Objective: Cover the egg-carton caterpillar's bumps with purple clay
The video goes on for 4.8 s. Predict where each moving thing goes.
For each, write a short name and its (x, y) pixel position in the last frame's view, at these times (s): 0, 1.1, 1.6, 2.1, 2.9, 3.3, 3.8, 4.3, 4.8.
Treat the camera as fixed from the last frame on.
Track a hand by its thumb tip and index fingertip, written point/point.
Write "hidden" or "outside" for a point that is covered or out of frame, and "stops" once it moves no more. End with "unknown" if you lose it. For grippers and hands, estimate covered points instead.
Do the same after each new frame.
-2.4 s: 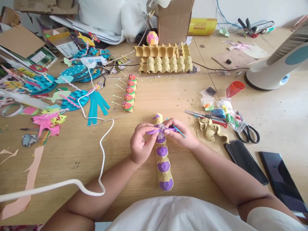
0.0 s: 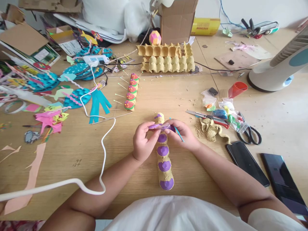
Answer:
piece of purple clay: (155, 127) (164, 133) (166, 131) (167, 133) (163, 135) (165, 133) (165, 133) (164, 133) (162, 132)
small plastic bag of purple clay: (167, 127) (179, 115) stops
thin blue sculpting tool: (178, 132) (177, 135) (181, 139) (180, 138) (182, 136) (179, 139) (180, 135) (182, 137) (180, 136)
left hand: (160, 131)/(153, 123) (155, 133)/(166, 130) (163, 133)/(165, 129) (164, 133)/(164, 133) (167, 135)/(167, 131) (166, 134)/(165, 130) (165, 133)/(164, 131) (167, 135)/(167, 131) (164, 133)/(164, 132)
right hand: (164, 131)/(162, 129) (165, 133)/(161, 126) (167, 134)/(163, 132) (166, 135)/(161, 137) (164, 138)/(168, 137) (165, 134)/(165, 138) (166, 136)/(165, 137) (165, 132)/(170, 140) (165, 132)/(166, 135)

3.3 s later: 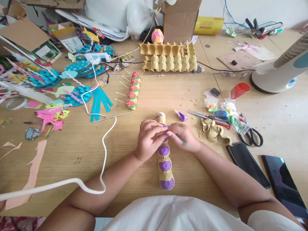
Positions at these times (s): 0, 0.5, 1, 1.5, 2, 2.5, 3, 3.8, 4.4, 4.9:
piece of purple clay: (166, 132) (166, 132) (165, 133) (164, 132) (164, 131) (164, 132) (165, 130) (162, 120) (161, 115) (161, 115)
thin blue sculpting tool: (180, 139) (181, 135) (184, 138) (182, 136) (181, 136) (181, 135) (183, 134) (178, 126) (175, 120) (175, 118)
left hand: (167, 133)/(167, 129) (166, 133)/(165, 131) (168, 135)/(169, 131) (165, 132)/(166, 131) (163, 131)/(162, 135) (160, 130)/(160, 137) (160, 129)/(160, 133) (158, 120)/(159, 118) (155, 117)/(157, 113) (156, 120)/(158, 113)
right hand: (167, 134)/(167, 138) (167, 136)/(166, 136) (166, 132)/(171, 140) (166, 132)/(167, 135) (165, 132)/(168, 137) (166, 132)/(171, 137) (167, 130)/(173, 136) (166, 120)/(167, 124) (165, 115)/(165, 118) (166, 116)/(166, 114)

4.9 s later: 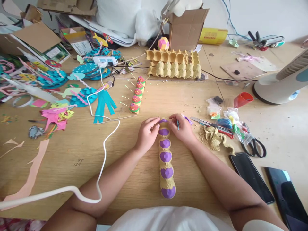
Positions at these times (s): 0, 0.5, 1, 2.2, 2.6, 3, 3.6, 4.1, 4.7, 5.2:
left hand: (158, 125)/(161, 119) (158, 125)/(161, 118) (158, 125)/(161, 119) (158, 125)/(161, 119) (158, 125)/(161, 118) (158, 126)/(161, 119) (159, 126)/(161, 119) (159, 125)/(160, 118) (160, 128)/(163, 118) (155, 120)/(156, 114)
right hand: (169, 122)/(169, 120) (170, 121)/(170, 123) (170, 123)/(170, 125) (167, 123)/(167, 120) (166, 123)/(166, 123) (165, 123)/(167, 124) (168, 126)/(173, 125) (167, 120)/(174, 122) (169, 120)/(176, 122) (171, 119)/(177, 121)

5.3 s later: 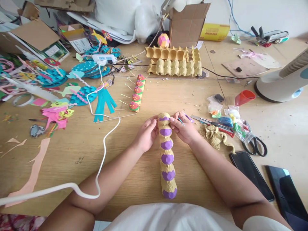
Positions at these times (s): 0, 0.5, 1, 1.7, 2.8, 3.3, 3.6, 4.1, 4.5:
egg-carton caterpillar with purple bumps: (167, 156) (166, 159) (162, 159) (163, 159) stops
thin blue sculpting tool: (180, 120) (183, 125) (180, 125) (175, 125) (179, 125) stops
left hand: (156, 118)/(161, 117) (158, 119)/(163, 120) (157, 119)/(162, 118) (158, 120)/(163, 119) (158, 121)/(164, 123) stops
right hand: (170, 119)/(176, 121) (171, 114)/(173, 121) (166, 119)/(166, 125) (163, 124)/(167, 126) (168, 121)/(168, 125) stops

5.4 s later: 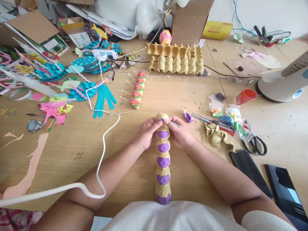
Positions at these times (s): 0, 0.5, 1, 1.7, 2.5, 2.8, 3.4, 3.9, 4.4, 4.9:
left hand: (163, 121)/(162, 122) (162, 120)/(163, 121) (160, 119)/(161, 121) (160, 118)/(163, 121) (159, 119)/(162, 121) (156, 116)/(163, 119) (161, 121)/(162, 122) (162, 122)/(161, 123) (161, 122)/(162, 122) (163, 121)/(161, 124)

